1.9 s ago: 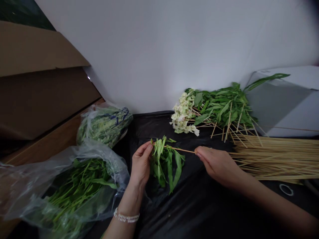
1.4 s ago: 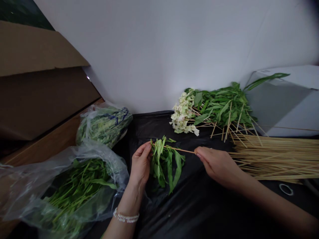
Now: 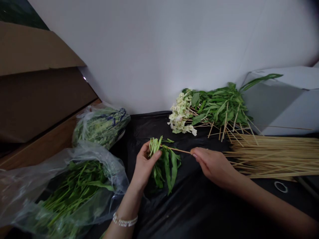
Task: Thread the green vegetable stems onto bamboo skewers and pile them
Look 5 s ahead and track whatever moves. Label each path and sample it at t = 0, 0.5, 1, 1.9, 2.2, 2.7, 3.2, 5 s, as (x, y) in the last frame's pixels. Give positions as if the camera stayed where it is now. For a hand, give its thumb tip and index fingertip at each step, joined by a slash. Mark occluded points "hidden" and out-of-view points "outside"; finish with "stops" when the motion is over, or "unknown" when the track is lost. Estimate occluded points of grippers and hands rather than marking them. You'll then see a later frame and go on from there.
bamboo skewer threaded with green stems: (163, 155) (152, 152) (182, 131) (237, 94) stops
left hand: (160, 150)/(157, 145) (153, 147)/(148, 141) (172, 158)/(170, 153) (173, 162)/(168, 145) (110, 167)/(111, 166) (75, 221)/(74, 214) unknown
right hand: (196, 156)/(190, 158) (205, 148)/(198, 150) unknown

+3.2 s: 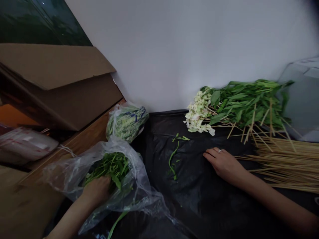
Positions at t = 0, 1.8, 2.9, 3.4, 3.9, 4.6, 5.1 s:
bunch of leafy green stems: hidden hidden (110, 162) (144, 160) (180, 157) (181, 160) (181, 160)
open clear plastic bag of greens: hidden hidden (116, 176) (118, 172) (121, 166) stops
right hand: (213, 159)/(203, 156) (213, 159)/(203, 156) (212, 159)/(203, 156) (212, 159)/(203, 156) (209, 158)/(203, 155) (243, 156)/(241, 159) (231, 154)/(226, 154)

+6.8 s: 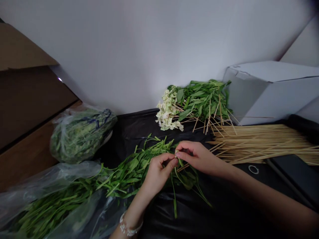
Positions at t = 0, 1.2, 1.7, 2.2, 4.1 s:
thick green stem piece: (178, 160) (183, 154) hidden hidden hidden
left hand: (179, 160)/(180, 164) (185, 174)/(187, 175) unknown
right hand: (177, 155)/(176, 158) (179, 147)/(178, 152) (177, 152)/(172, 155) (176, 159)/(171, 161) (194, 134)/(189, 136)

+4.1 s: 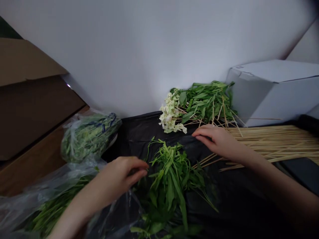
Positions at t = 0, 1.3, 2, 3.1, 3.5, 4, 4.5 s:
leafy green stalk: hidden (165, 150) (179, 197) (188, 208) stops
green stalk with pale end: hidden hidden hidden (163, 145) (174, 159) (178, 157) (177, 166)
left hand: (150, 166)/(153, 167) (161, 152)/(158, 152) (166, 156)/(163, 163) (161, 152)/(161, 149) (172, 159)/(173, 157) (177, 166)/(179, 167) (175, 162)/(176, 170)
right hand: (198, 137)/(192, 139) (182, 155)/(177, 156) (187, 188)/(179, 193) (180, 156)/(176, 158) (178, 159)/(174, 153) (177, 160)/(180, 162) (177, 159)/(179, 165)

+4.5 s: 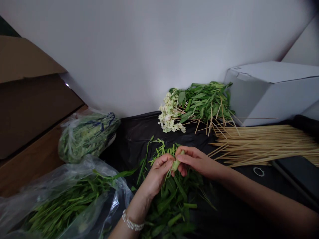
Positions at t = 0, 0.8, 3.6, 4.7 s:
left hand: (174, 160)/(175, 168) (168, 159)/(168, 161) outside (49, 210)/(44, 217)
right hand: (176, 157)/(178, 163) (182, 164)/(176, 169) (175, 172)/(173, 174) (180, 163)/(177, 163)

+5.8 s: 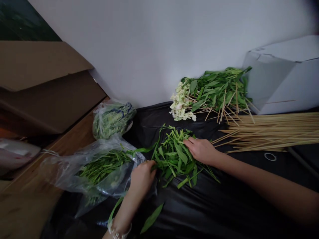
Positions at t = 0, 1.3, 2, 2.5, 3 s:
long thin green stem: (151, 166) (164, 120) (158, 129) hidden hidden
left hand: (153, 170)/(156, 167) (168, 116)/(165, 117) (155, 121)/(152, 124) unknown
right hand: (189, 147)/(186, 146) (186, 144)/(180, 145) (186, 154)/(187, 156) (198, 146)/(188, 140) (226, 138)/(219, 137)

